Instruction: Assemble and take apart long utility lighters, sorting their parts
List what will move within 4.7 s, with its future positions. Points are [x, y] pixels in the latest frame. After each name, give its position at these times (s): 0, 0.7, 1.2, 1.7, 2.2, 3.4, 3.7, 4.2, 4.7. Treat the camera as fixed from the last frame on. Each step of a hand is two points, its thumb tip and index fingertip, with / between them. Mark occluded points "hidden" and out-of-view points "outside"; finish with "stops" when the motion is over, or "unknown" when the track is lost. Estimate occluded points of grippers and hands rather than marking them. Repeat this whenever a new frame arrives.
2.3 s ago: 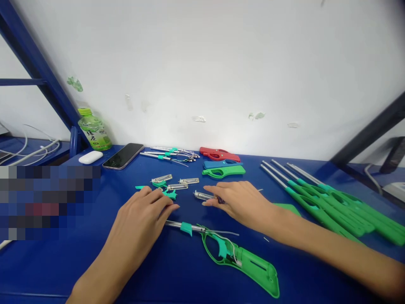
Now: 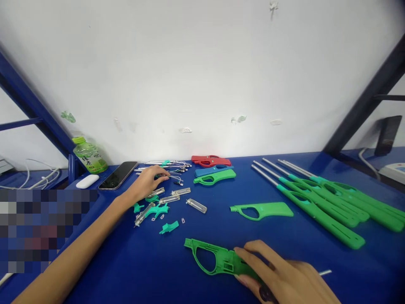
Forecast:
green lighter casing half, hollow side up: [225, 261] [231, 210] [301, 240] [258, 245] [244, 245] [244, 245] [244, 242] [248, 236] [244, 245]
green lighter casing cover: [265, 210] [265, 210] [265, 210] [265, 210] [265, 210] [262, 210] [262, 210] [263, 208] [247, 235]
teal trigger: [169, 227] [169, 227] [169, 227] [169, 227] [167, 216] [170, 227] hidden hidden hidden
small dark screwdriver: [266, 293] [274, 228] [370, 275] [302, 265] hidden hidden hidden hidden [276, 247]
left hand: [172, 178]/[171, 172] [159, 161]/[163, 161] [236, 268]/[254, 246] [168, 246]/[176, 235] [163, 220]/[167, 222] [165, 224]/[172, 203] [207, 248]/[215, 233] [211, 234]/[218, 218] [210, 232]/[218, 224]
right hand: [245, 273]/[234, 252] [245, 221]/[241, 209] [318, 256]/[307, 237] [274, 255]/[261, 237] [211, 220]/[210, 205] [215, 212]/[217, 206] [272, 216]/[264, 199] [278, 209]/[266, 206] [255, 236]/[251, 228]

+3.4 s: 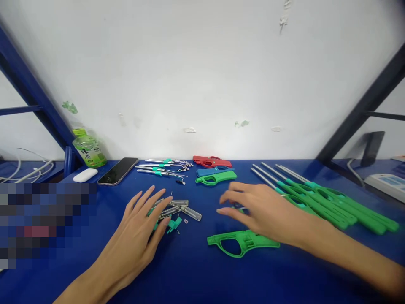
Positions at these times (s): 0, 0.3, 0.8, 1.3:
green lighter casing cover: [262, 211] [262, 211] [262, 209] [247, 233]
left hand: [169, 221]/[176, 200] [212, 244]/[219, 230] [214, 232]/[220, 217] [214, 230]/[220, 223]
right hand: [219, 210]/[220, 205] [272, 217]/[263, 200] [277, 210]/[265, 207] [256, 235]/[251, 227]

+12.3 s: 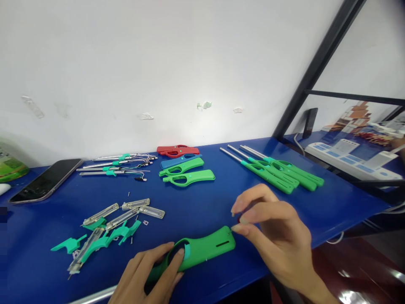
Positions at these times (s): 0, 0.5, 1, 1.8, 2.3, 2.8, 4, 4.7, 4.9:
green lighter casing cover: hidden hidden [193, 254] [195, 258] [202, 270] [211, 267] [229, 222] [240, 215] [240, 215]
green lighter casing half, hollow side up: hidden hidden hidden hidden hidden [214, 275] [218, 262] stops
metal nozzle tube with teal collar and wires: hidden hidden [98, 299] [103, 298] [104, 291] [126, 303] [123, 288] [115, 290] [120, 289]
teal trigger: hidden hidden [186, 253] [191, 254] [197, 264] [204, 268] [200, 265] [202, 261] [187, 256]
small dark screwdriver: hidden [281, 218] [242, 226] [238, 247] [235, 262] [248, 266] [248, 240] [261, 261] [261, 266]
right hand: [237, 223]/[244, 219] [250, 215]/[245, 202] [228, 226]/[231, 236] [135, 221]/[142, 214] [212, 300]/[223, 270] [216, 279]/[213, 256] [215, 238]/[204, 218] [231, 252]/[219, 243] [234, 252]/[220, 242]

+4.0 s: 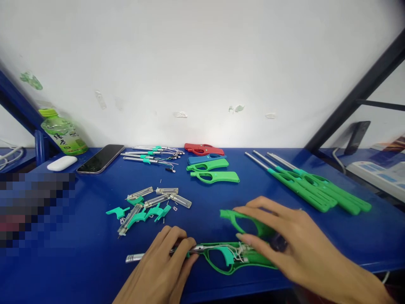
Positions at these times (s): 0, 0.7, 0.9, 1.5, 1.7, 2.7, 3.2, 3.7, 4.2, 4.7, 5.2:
green lighter casing cover: [259, 222] [272, 218] stops
metal nozzle tube with teal collar and wires: [158, 255] [156, 253] [160, 254] [166, 254] [165, 256] [175, 257] [172, 256] [153, 229] [130, 195] [139, 168] [142, 167]
clear fuel tank: [252, 248] [252, 248] [252, 248] [253, 245] [264, 234] [206, 211] [202, 210] stops
teal trigger: [227, 254] [227, 253] [214, 244] [182, 221] stops
small dark screwdriver: [278, 243] [288, 268] [288, 272] [292, 274] [303, 266] [224, 220] [271, 268] [271, 271] [273, 272] stops
left hand: [183, 251]/[198, 246] [204, 248]/[222, 247] [186, 246]/[202, 238] [214, 245]/[233, 242] [207, 244]/[229, 239] [165, 225]/[173, 230] [182, 258]/[194, 243] unknown
right hand: [242, 234]/[232, 214] [255, 252]/[242, 242] [259, 252]/[244, 240] [270, 251]/[251, 238] [291, 239]/[267, 228] [203, 215]/[198, 209] [241, 264]/[230, 236] [243, 262]/[232, 240] [245, 259]/[233, 242] stops

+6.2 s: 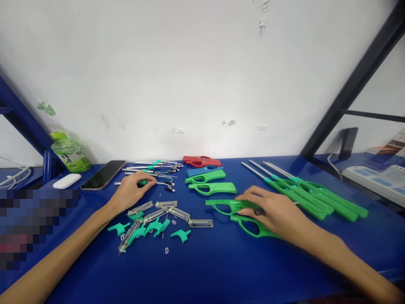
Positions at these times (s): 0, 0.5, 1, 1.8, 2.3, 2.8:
green lighter casing cover: [266, 229] [269, 234] [265, 235] [230, 204] [230, 205] [224, 199]
green lighter casing half, hollow side up: [235, 206] [229, 206] [229, 206] [230, 209] [230, 209] [224, 204]
small dark screwdriver: [294, 260] [302, 249] [293, 247] [249, 207] [253, 210] [246, 204]
left hand: [157, 182]/[155, 178] [157, 183]/[156, 177] [154, 201]/[161, 199] [150, 201]/[153, 205] stops
right hand: [242, 209]/[236, 201] [276, 244]/[268, 229] [275, 235]/[263, 229] [237, 206]/[231, 201] [235, 213]/[231, 198] [231, 205]/[228, 196]

